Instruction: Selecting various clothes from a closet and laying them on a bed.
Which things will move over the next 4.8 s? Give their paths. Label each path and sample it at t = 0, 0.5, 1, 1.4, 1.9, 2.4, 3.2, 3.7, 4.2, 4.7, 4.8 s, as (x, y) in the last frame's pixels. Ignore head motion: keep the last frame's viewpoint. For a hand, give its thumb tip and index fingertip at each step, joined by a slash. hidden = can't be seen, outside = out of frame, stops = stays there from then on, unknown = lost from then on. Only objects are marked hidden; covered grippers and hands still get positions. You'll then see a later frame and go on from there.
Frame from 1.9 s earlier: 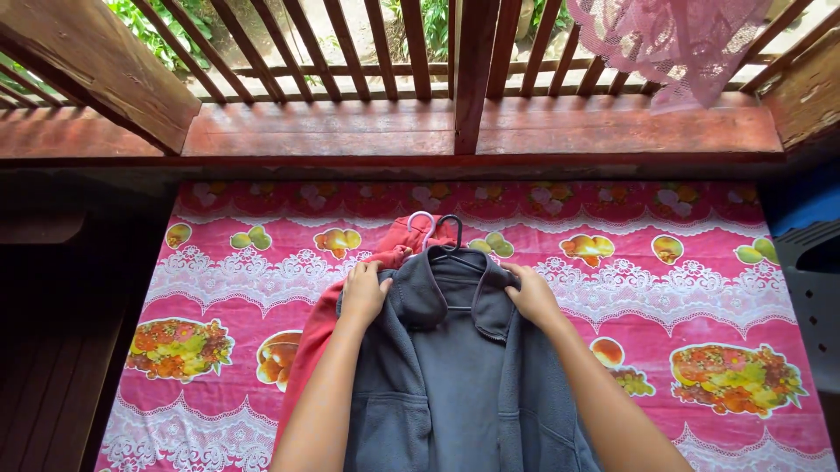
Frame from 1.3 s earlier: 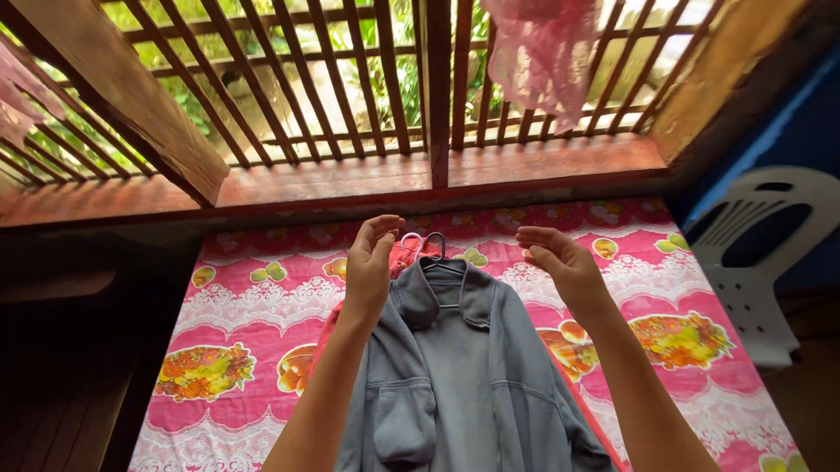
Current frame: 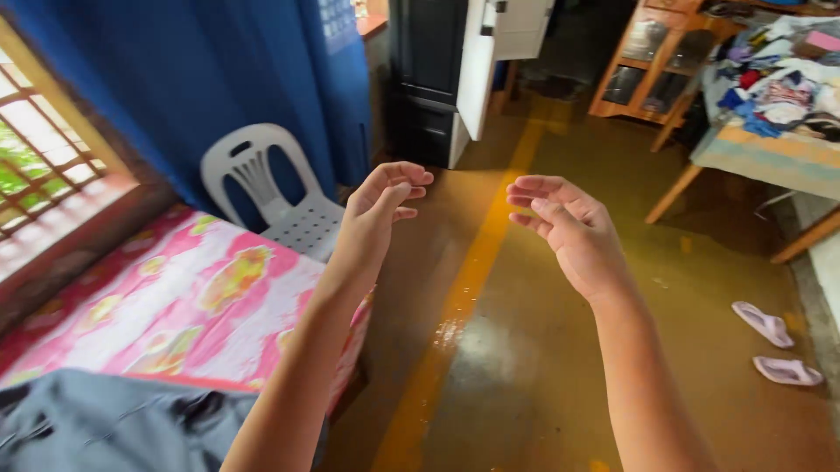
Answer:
left hand: (403, 185)/(422, 175) (519, 98)/(534, 92) (555, 12)/(567, 14) outside outside outside outside outside outside outside outside
right hand: (538, 203)/(521, 185) (641, 127)/(630, 112) (654, 45)/(648, 36) outside outside outside outside outside outside outside outside

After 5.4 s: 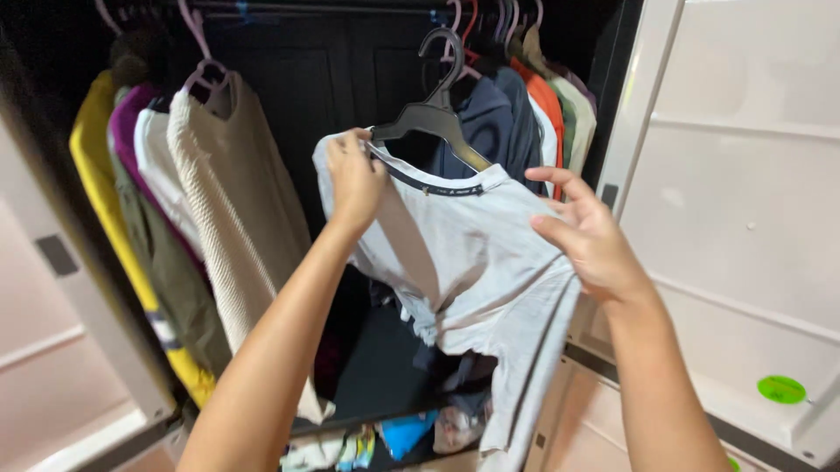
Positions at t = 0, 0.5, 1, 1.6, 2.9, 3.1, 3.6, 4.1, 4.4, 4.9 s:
light gray long-sleeve shirt on black hanger: (453, 256) (497, 358) outside outside hidden hidden hidden hidden hidden outside
left hand: (373, 164)/(364, 136) (361, 315)/(345, 295) outside unknown
right hand: (531, 220)/(527, 177) (626, 336)/(592, 284) outside/(568, 448) outside unknown

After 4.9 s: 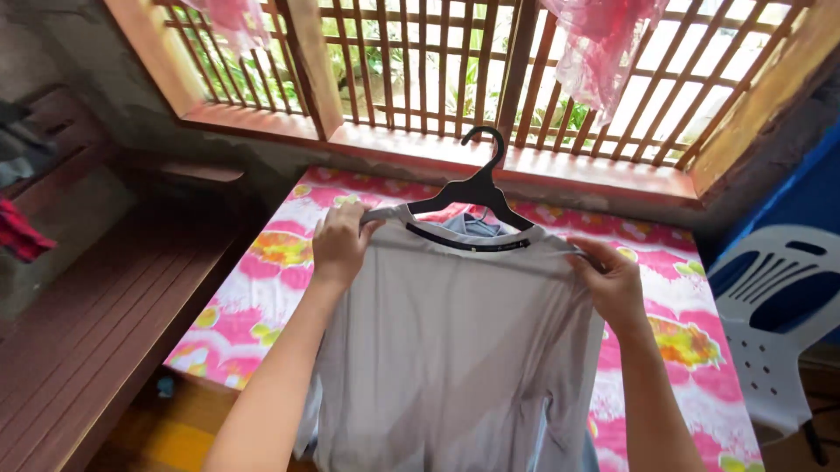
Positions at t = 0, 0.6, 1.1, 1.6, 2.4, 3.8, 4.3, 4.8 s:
light gray long-sleeve shirt on black hanger: (446, 354) (461, 337) (459, 350) (459, 340) (459, 340) hidden hidden hidden
left hand: (381, 220)/(367, 211) (415, 239)/(411, 230) (414, 249)/(408, 236) (443, 198)/(456, 187) outside unknown
right hand: (572, 260)/(571, 240) (536, 256)/(538, 248) (535, 272)/(535, 259) (582, 240)/(572, 225) outside unknown

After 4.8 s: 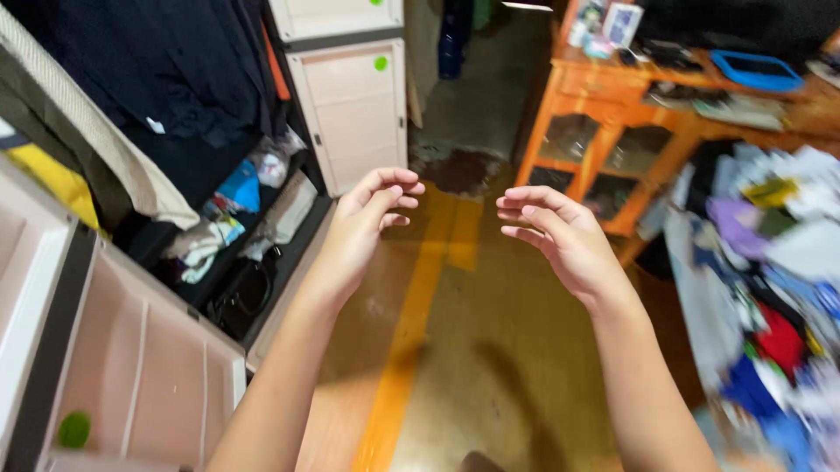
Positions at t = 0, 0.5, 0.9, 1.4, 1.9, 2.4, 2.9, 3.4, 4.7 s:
navy hoodie on lilac hanger: (177, 59) (177, 59) (177, 59) (177, 59) (139, 48) (116, 41) (107, 41) (115, 38) (219, 136)
left hand: (395, 188)/(412, 181) (339, 115)/(349, 109) (245, 80)/(255, 74) outside outside outside outside outside (98, 38)/(76, 32)
right hand: (526, 209)/(511, 199) (433, 96)/(419, 93) (332, 52)/(317, 49) outside outside outside outside outside (269, 9)/outside

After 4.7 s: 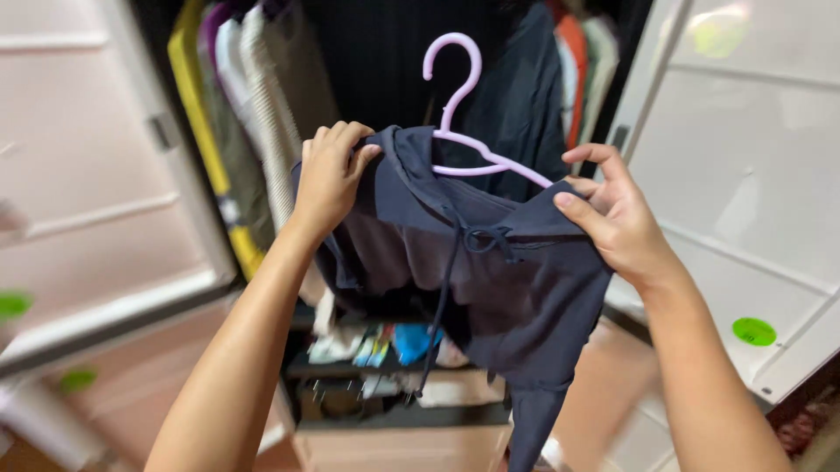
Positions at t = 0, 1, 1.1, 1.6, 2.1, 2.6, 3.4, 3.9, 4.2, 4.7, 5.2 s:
navy hoodie on lilac hanger: (459, 269) outside outside outside outside outside outside outside outside outside outside
left hand: (379, 148)/(371, 138) outside outside outside outside outside outside outside outside outside outside
right hand: (559, 199)/(565, 159) outside/(93, 433) outside/(17, 464) outside outside outside outside outside outside outside outside

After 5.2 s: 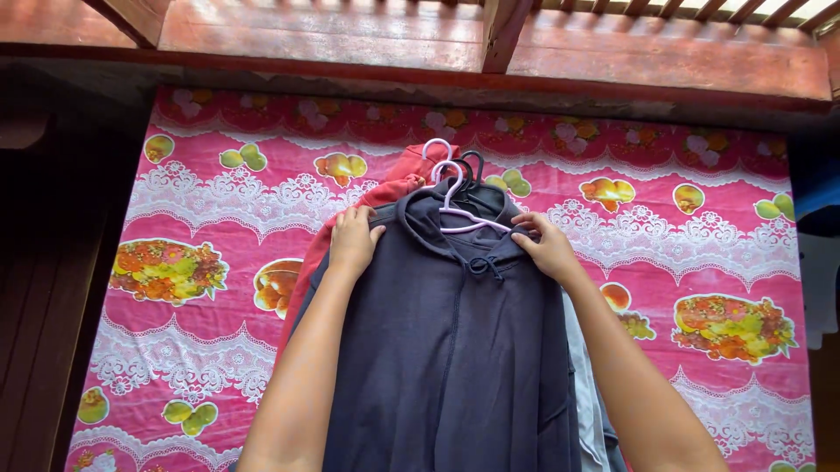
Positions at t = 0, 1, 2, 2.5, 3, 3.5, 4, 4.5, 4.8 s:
navy hoodie on lilac hanger: (446, 354) outside hidden hidden hidden hidden hidden hidden hidden
left hand: (384, 228)/(371, 213) outside unknown
right hand: (513, 237)/(515, 221) outside unknown

